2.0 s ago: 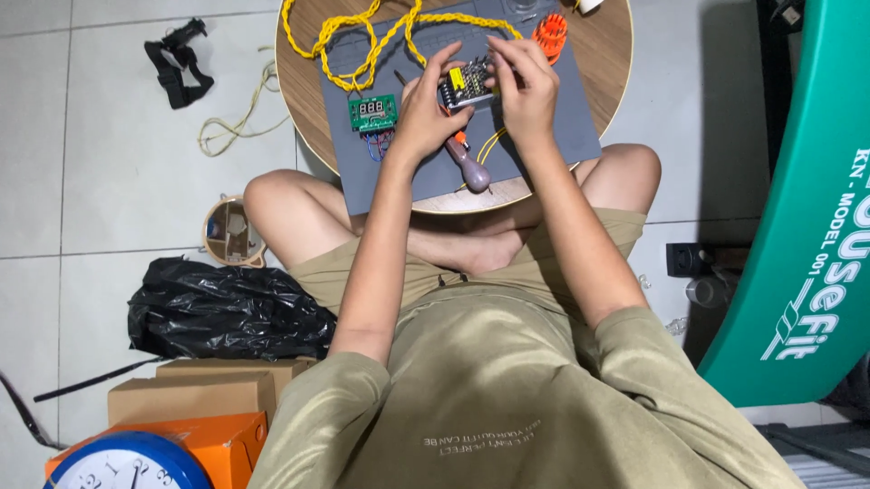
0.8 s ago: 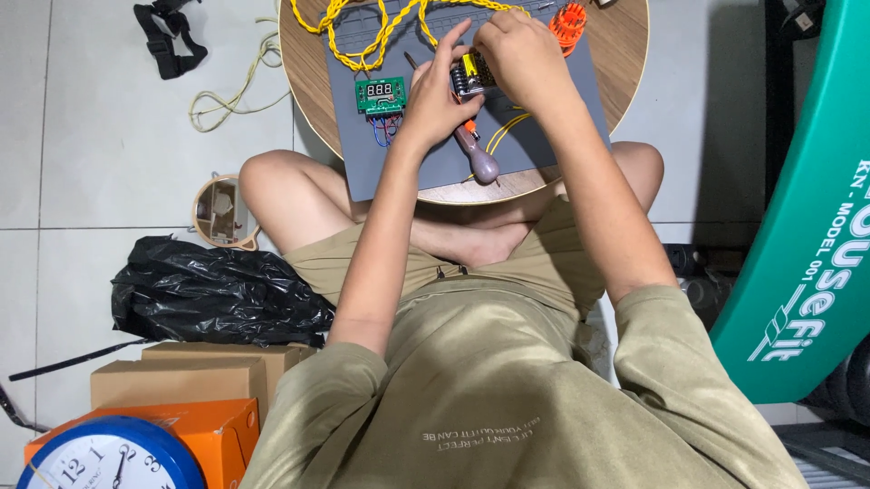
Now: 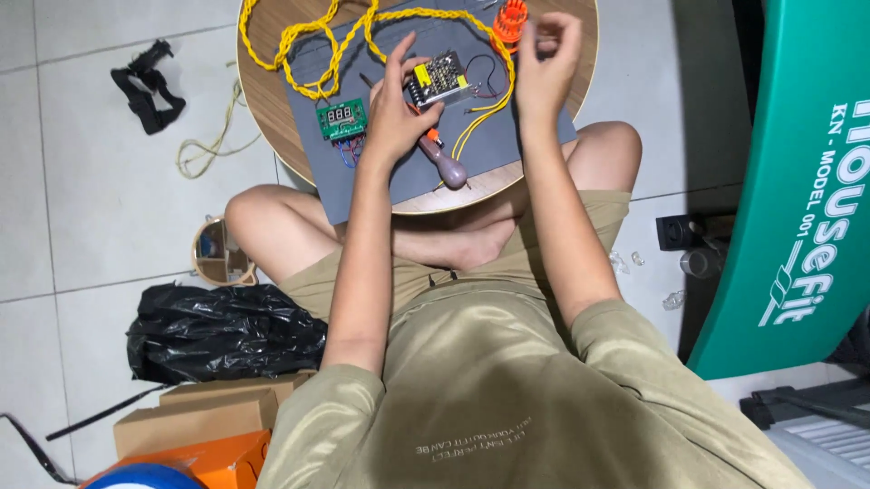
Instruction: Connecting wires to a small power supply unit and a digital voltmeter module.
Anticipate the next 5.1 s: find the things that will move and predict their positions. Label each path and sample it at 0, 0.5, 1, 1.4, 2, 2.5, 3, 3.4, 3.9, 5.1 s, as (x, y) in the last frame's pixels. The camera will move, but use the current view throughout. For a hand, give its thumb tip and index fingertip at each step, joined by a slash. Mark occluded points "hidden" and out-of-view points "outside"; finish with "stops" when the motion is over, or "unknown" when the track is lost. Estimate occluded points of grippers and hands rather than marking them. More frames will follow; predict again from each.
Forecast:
left hand: (441, 106)/(413, 37) (441, 105)/(417, 36) (443, 110)/(427, 44) (439, 111)/(443, 51) (441, 109)/(448, 56) (441, 108)/(443, 61) (444, 108)/(440, 63) (444, 108)/(440, 64) (442, 108)/(440, 63) (446, 111)/(437, 52)
right hand: (531, 25)/(541, 22) (523, 26)/(523, 27) (492, 36)/(490, 38) (473, 49)/(482, 55) (475, 47)/(474, 49) (465, 48)/(460, 48) (466, 50)/(460, 45) (519, 29)/(528, 24) (502, 35)/(542, 4) (524, 21)/(542, 1)

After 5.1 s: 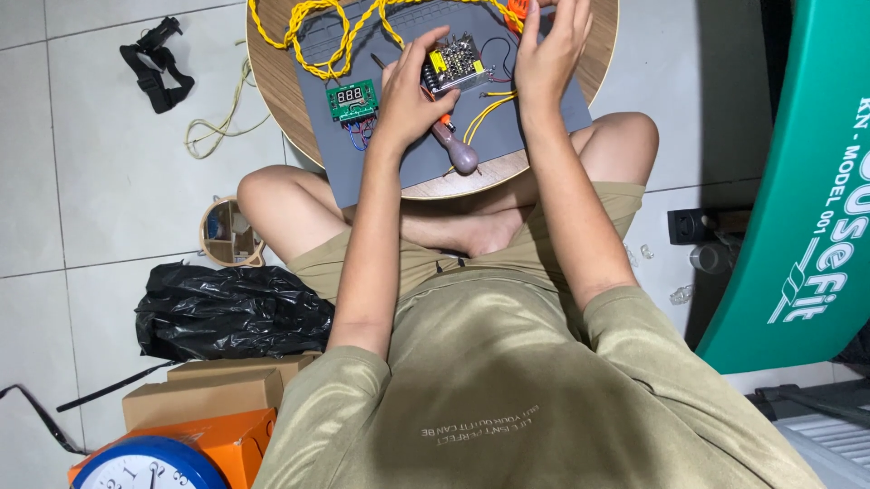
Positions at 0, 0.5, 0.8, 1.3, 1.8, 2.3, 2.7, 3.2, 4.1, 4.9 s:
right hand: (539, 1)/outside (483, 29)/(474, 22) (479, 34)/(481, 34) (469, 35)/(469, 36) (467, 36)/(467, 37) (472, 34)/(470, 31) (522, 4)/outside (511, 5)/outside (531, 11)/outside (533, 6)/outside

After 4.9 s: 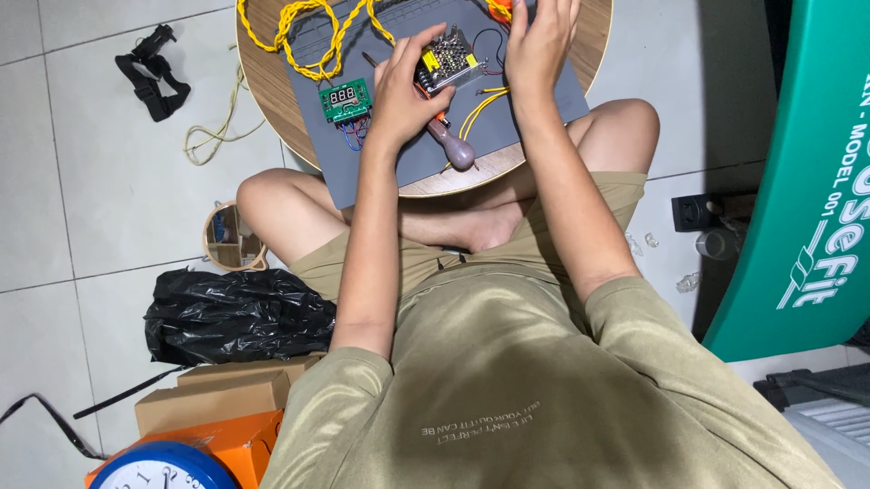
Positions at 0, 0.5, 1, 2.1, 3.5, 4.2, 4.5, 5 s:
right hand: outside outside (496, 12)/(491, 11) (467, 32)/(465, 32) outside (466, 30)/(465, 29) (461, 33)/(458, 34) (461, 33)/(458, 34)

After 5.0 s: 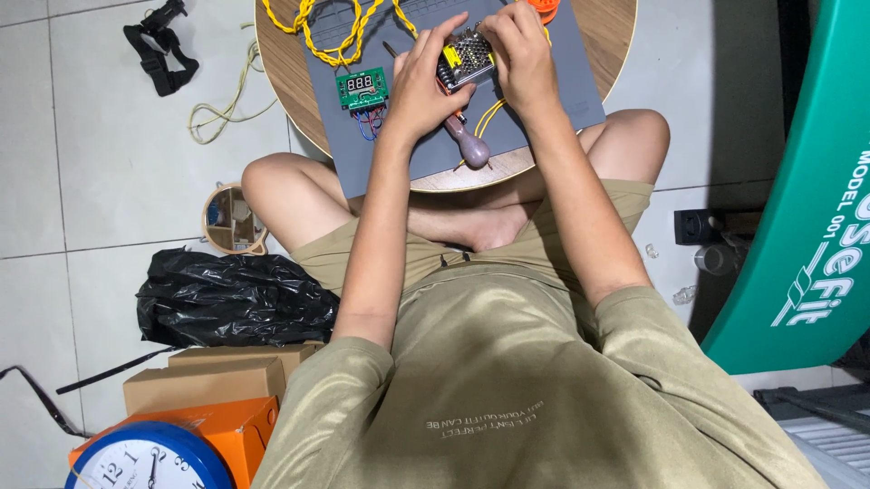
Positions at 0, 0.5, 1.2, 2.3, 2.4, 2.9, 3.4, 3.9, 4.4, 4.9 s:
right hand: (487, 26)/(483, 27) (493, 28)/(489, 25) (486, 36)/(488, 33) (487, 24)/(487, 32) (489, 25)/(486, 31) (488, 26)/(486, 31) (487, 28)/(486, 28) (500, 33)/(502, 26) (494, 29)/(499, 25) outside

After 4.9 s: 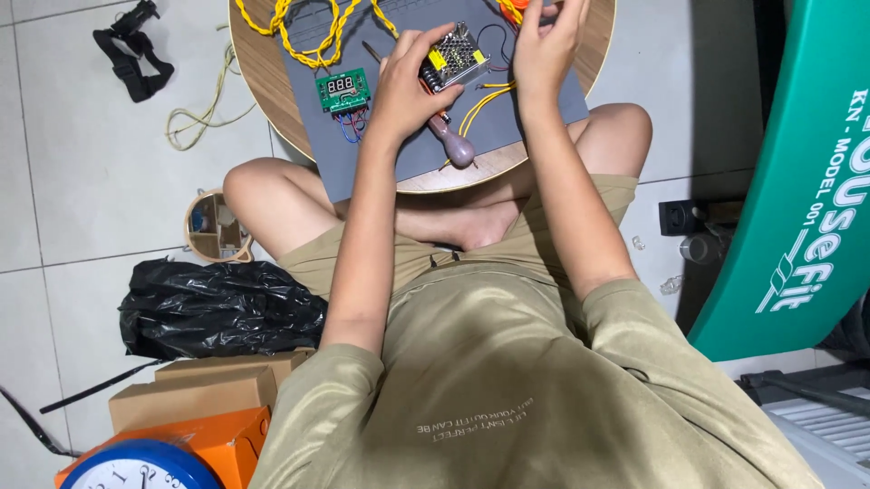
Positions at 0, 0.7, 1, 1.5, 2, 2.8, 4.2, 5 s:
right hand: outside outside outside (495, 17)/(489, 17) (482, 23)/(472, 10) (465, 32)/(459, 31) outside outside

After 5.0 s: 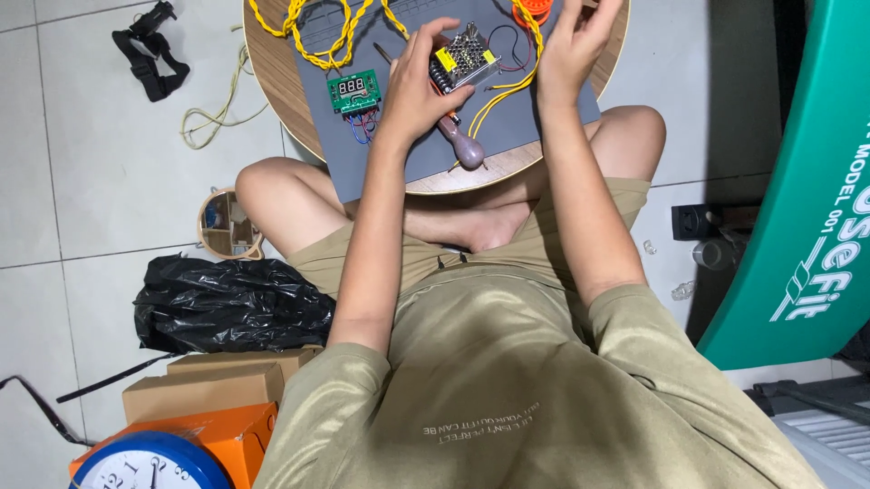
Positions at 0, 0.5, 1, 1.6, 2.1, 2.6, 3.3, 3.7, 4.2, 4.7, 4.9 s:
left hand: (469, 92)/(454, 27) (468, 93)/(456, 42) (469, 94)/(453, 40) (468, 94)/(451, 38) (469, 94)/(446, 28) (468, 94)/(446, 28) (469, 95)/(445, 28) (470, 96)/(446, 29) (468, 93)/(444, 62) (467, 95)/(442, 50) (469, 94)/(441, 49)
right hand: outside (505, 20)/(490, 17) (480, 32)/(479, 32) (463, 34)/(462, 35) (462, 35)/(459, 35) (469, 34)/(462, 22) outside (527, 9)/(522, 12) (474, 39)/(470, 34) (468, 39)/(462, 38) (465, 39)/(461, 39)

